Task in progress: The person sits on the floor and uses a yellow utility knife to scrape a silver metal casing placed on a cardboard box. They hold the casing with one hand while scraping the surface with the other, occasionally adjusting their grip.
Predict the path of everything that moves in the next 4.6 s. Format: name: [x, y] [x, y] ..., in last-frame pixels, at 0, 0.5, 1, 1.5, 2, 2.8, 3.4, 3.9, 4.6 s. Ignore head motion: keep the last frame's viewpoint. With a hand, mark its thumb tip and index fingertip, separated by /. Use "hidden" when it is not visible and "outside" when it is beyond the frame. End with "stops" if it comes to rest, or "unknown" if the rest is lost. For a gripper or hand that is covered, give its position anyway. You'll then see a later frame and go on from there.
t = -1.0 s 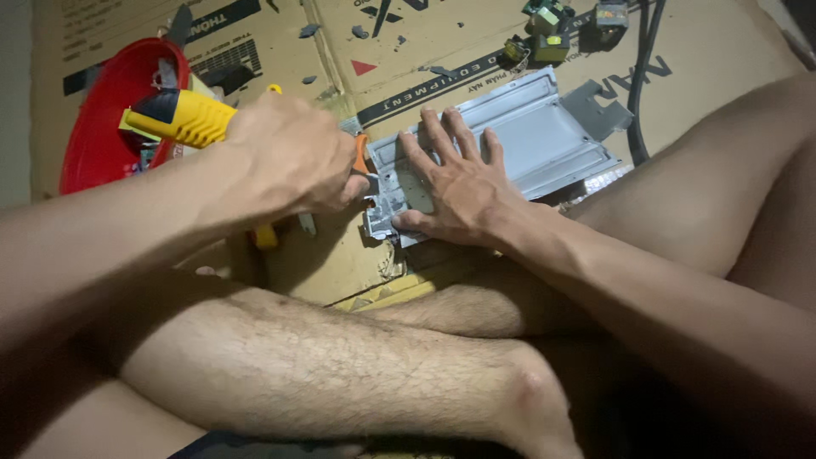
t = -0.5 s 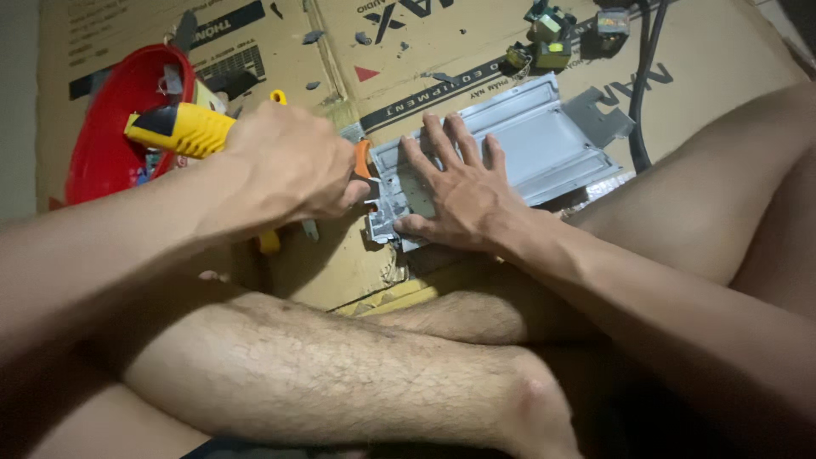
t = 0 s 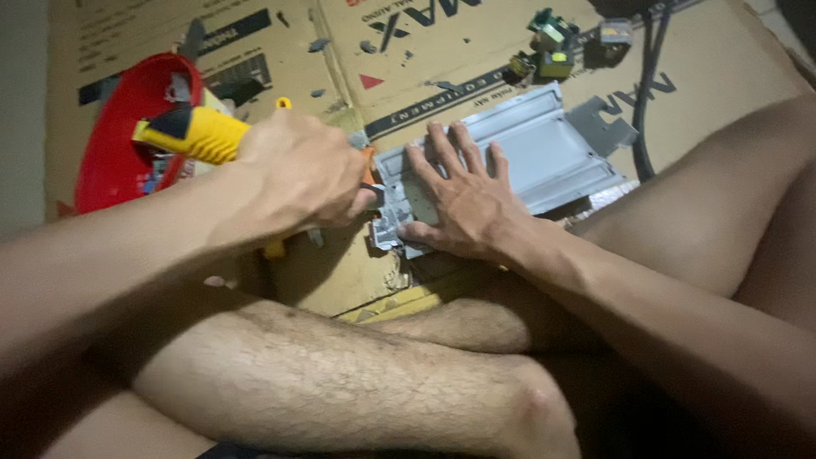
yellow utility knife: [224, 138] [222, 138] [222, 149] [235, 165] [224, 176] [244, 183] [253, 162] [243, 194] [258, 173]
left hand: [367, 186]/[313, 191] [350, 200]/[305, 195] [353, 201]/[304, 196] [353, 207]/[314, 207] [350, 204]/[310, 211] [349, 206]/[340, 207] [333, 198]/[328, 203] [355, 225]/[334, 237] [340, 197]/[322, 218]
right hand: [401, 232]/[411, 151] [397, 231]/[410, 151] [412, 221]/[413, 152] [420, 213]/[411, 149] [422, 213]/[411, 147] [425, 208]/[411, 153] [430, 204]/[413, 148] stops

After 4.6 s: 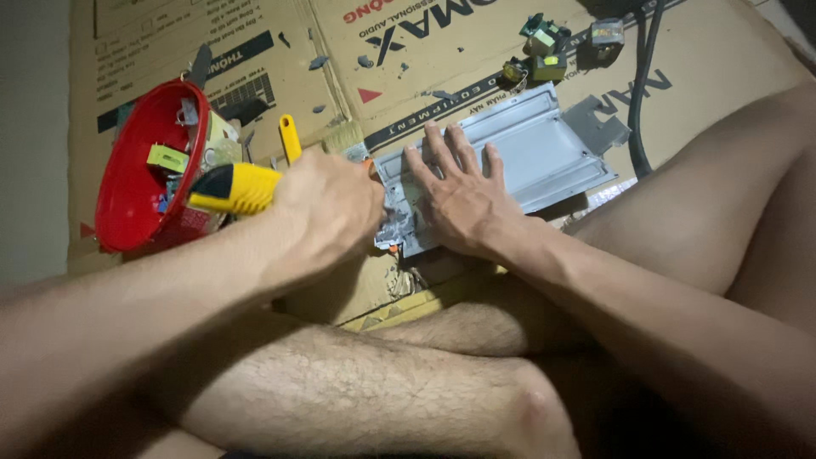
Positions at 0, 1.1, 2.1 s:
yellow utility knife: [263, 190] [277, 189] [237, 180]
left hand: [342, 209]/[325, 230] [356, 212]/[339, 227] [329, 201]/[311, 213]

